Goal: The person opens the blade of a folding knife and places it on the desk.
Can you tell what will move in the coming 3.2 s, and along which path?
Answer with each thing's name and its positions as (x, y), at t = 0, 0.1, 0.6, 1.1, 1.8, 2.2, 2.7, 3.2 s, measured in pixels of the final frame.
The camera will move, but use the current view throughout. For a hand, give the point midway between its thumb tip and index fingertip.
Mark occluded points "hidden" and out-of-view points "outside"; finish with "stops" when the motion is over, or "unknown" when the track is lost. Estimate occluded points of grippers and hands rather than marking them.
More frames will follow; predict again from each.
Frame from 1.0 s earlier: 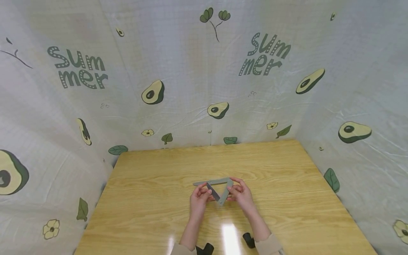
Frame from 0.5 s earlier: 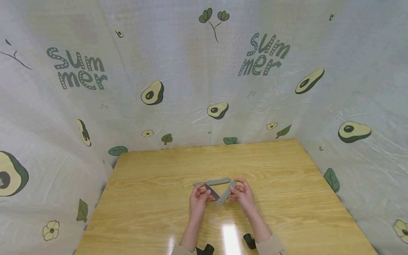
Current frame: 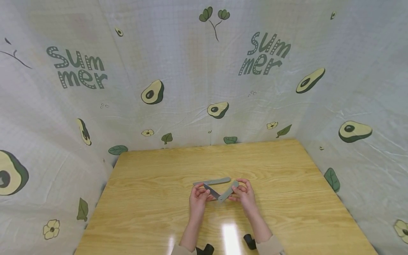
green folding knife: (221, 198) (221, 197) (221, 194) (222, 191) (221, 190) (218, 191) (216, 199) (213, 209)
left hand: (207, 190) (207, 190) (205, 191) (205, 193) (205, 194) (201, 197) (198, 204) (196, 216)
right hand: (236, 185) (237, 185) (241, 185) (243, 186) (244, 187) (241, 189) (240, 200) (237, 212)

